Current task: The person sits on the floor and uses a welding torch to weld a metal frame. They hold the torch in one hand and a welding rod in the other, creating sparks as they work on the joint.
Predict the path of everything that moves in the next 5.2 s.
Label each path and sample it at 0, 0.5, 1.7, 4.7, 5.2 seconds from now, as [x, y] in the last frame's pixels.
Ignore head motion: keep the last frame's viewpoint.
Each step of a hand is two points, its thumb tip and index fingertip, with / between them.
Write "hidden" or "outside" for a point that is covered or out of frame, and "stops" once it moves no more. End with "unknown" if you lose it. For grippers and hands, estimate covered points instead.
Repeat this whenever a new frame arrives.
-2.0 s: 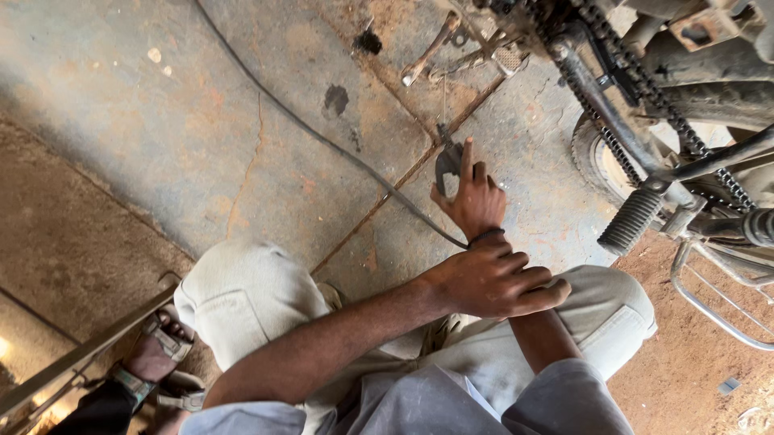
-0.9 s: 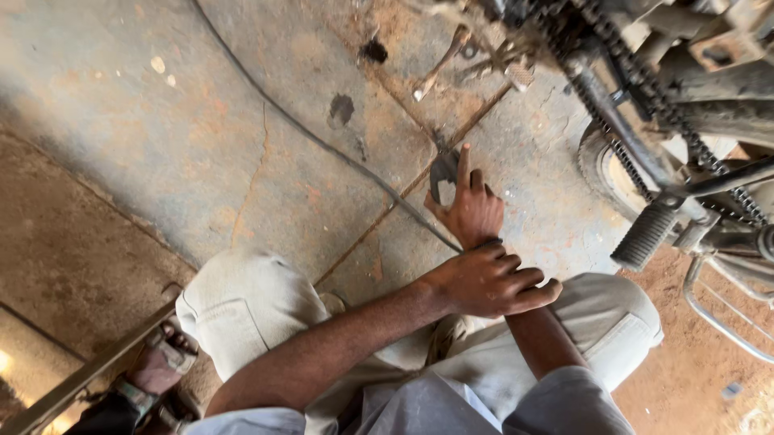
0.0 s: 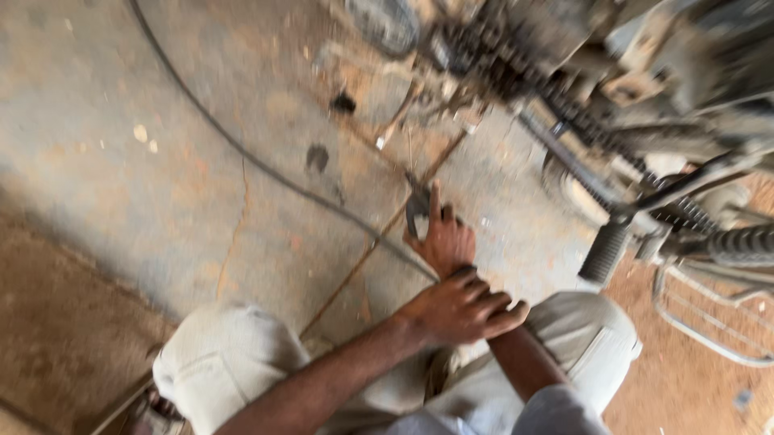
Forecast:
black welding electrode holder: [418, 203] [435, 209] [484, 237] [459, 249] [462, 248]
thin bent metal rod: hidden outside [346, 125] hidden hidden
left hand: [515, 318]/[537, 302] [479, 142]/[447, 70] [310, 84]/[298, 73] [359, 196]/[361, 197] [359, 200]/[357, 199]
right hand: [406, 228]/[439, 180] [399, 235]/[439, 190] [451, 263]/[514, 209] [430, 287]/[478, 225] [433, 287]/[482, 226]

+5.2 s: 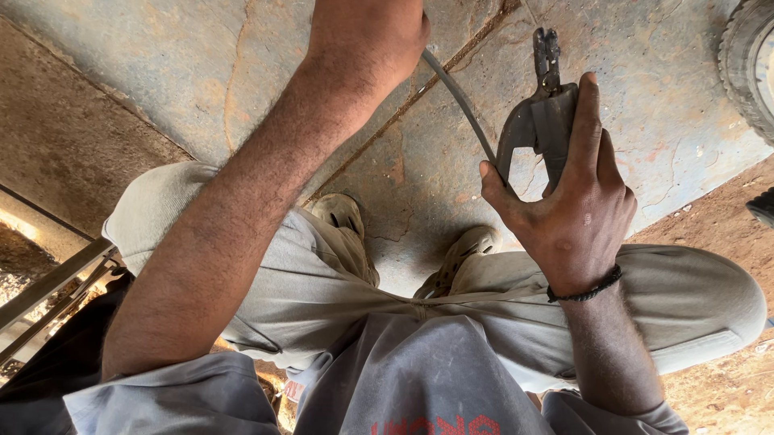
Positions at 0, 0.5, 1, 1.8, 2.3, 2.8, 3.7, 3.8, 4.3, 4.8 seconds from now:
black welding electrode holder: [548, 118] [595, 115] [575, 120] [561, 120] [555, 123] [563, 119] [596, 112] [598, 114] [619, 128] [617, 129]
left hand: [411, 11]/[408, 9] [419, 11]/[419, 2] [417, 12]/outside outside outside outside outside outside outside outside
right hand: [487, 165]/[596, 89] [508, 161]/[642, 91] [495, 163]/[619, 90] [486, 161]/[606, 89] [484, 163]/[599, 88] [487, 162]/[608, 83] [513, 144]/[663, 73] [517, 145]/[666, 76] [527, 160]/[688, 92] [524, 162]/[684, 93]

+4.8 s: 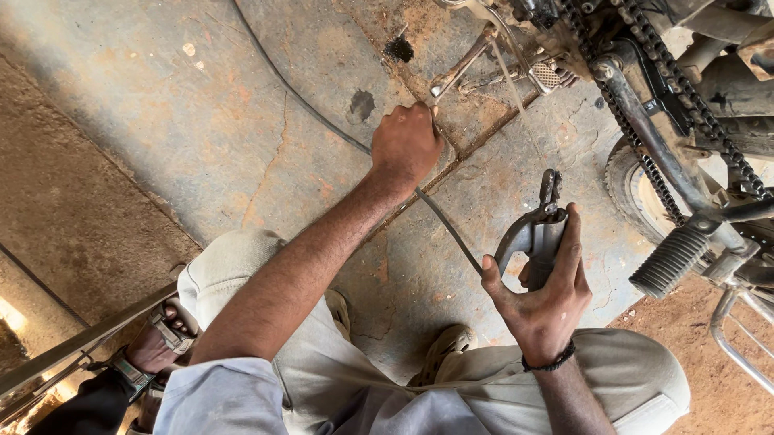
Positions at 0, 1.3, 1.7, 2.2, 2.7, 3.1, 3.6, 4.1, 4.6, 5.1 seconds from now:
thin bent metal rod: [435, 104] [435, 103] [436, 110] [433, 114] [432, 117] [431, 117] [436, 117] [431, 114] [432, 113] [417, 98]
left hand: [436, 139]/[421, 120] [442, 136]/[418, 119] [441, 138]/[419, 121] [436, 138]/[415, 122] [437, 139]/[414, 118] [435, 138]/[413, 121] [442, 140]/[421, 118] [434, 139]/[416, 122] [434, 137]/[416, 119] [407, 126]/[401, 111]

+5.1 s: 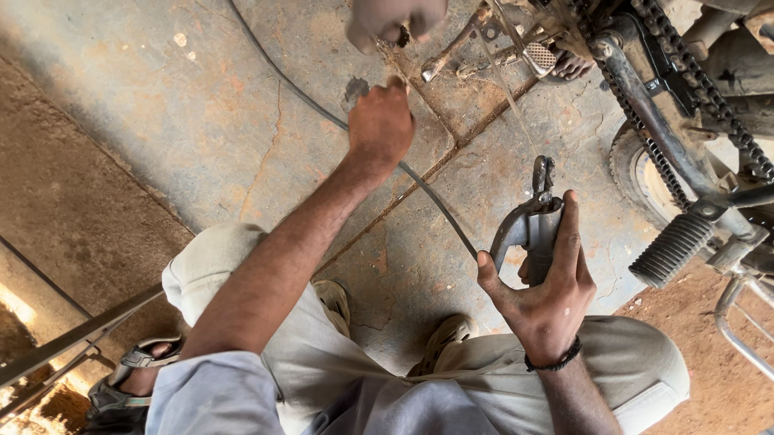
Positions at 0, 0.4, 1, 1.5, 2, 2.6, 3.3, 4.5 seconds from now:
black welding electrode holder: [539, 222] [538, 224] [533, 223] [535, 223] [543, 225] [534, 222] [562, 221] [539, 229]
thin bent metal rod: [414, 85] [437, 90] [432, 84] stops
left hand: [404, 113]/[398, 98] [422, 114]/[418, 105] [420, 106]/[413, 97] [420, 114]/[414, 94] [420, 111]/[415, 94] [420, 118]/[413, 87] [412, 123]/[409, 90] [416, 109]/[412, 91]
right hand: [479, 253]/[579, 197] [480, 254]/[578, 199] [478, 254]/[573, 198] [476, 252]/[573, 196] [480, 250]/[584, 197] [482, 253]/[579, 198] [510, 246]/[593, 199] [481, 257]/[579, 201]

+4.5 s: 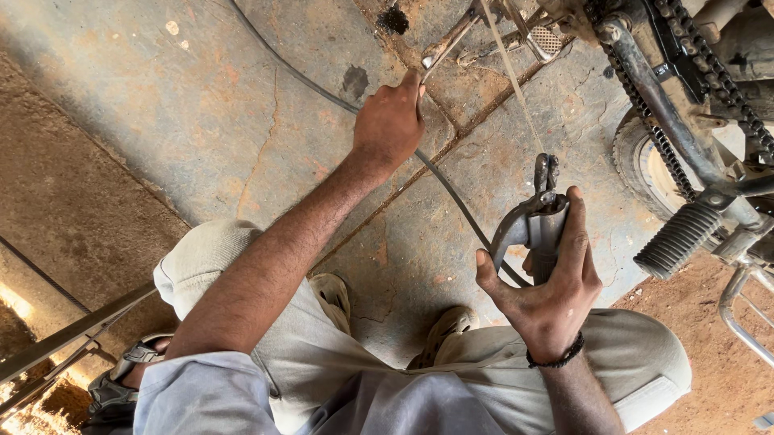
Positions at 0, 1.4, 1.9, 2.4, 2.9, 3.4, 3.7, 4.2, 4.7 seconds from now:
black welding electrode holder: [542, 220] [538, 220] [539, 215] [538, 217] [537, 212] [565, 210] [531, 220] [536, 214] [534, 211]
left hand: [416, 98]/[412, 80] [400, 106]/[403, 95] [402, 111]/[402, 95] [405, 109]/[405, 91] [407, 112]/[405, 94] [406, 115]/[404, 95] [405, 105]/[402, 89] [407, 100]/[404, 94] [406, 102]/[405, 96]
right hand: [483, 249]/[583, 191] [479, 249]/[579, 191] [480, 244]/[579, 187] [477, 245]/[578, 188] [475, 242]/[577, 182] [505, 238]/[596, 183] [476, 242]/[571, 186] stops

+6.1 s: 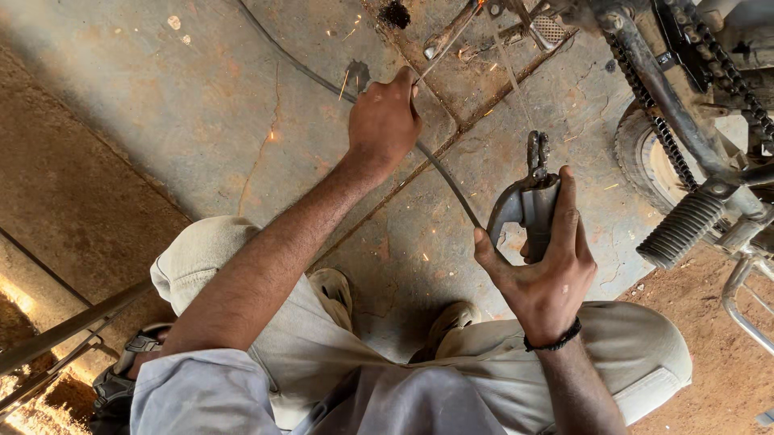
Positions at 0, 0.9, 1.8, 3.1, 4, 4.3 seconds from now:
black welding electrode holder: [536, 201] [535, 202] [537, 199] [555, 241] [527, 258] [523, 256]
left hand: [413, 94]/[407, 87] [409, 101]/[404, 93] [406, 107]/[405, 83] stops
right hand: [476, 232]/[575, 169] [477, 232]/[573, 168] [476, 230]/[578, 169] [492, 265]/[598, 215] [472, 275]/[562, 229] [470, 274]/[556, 227]

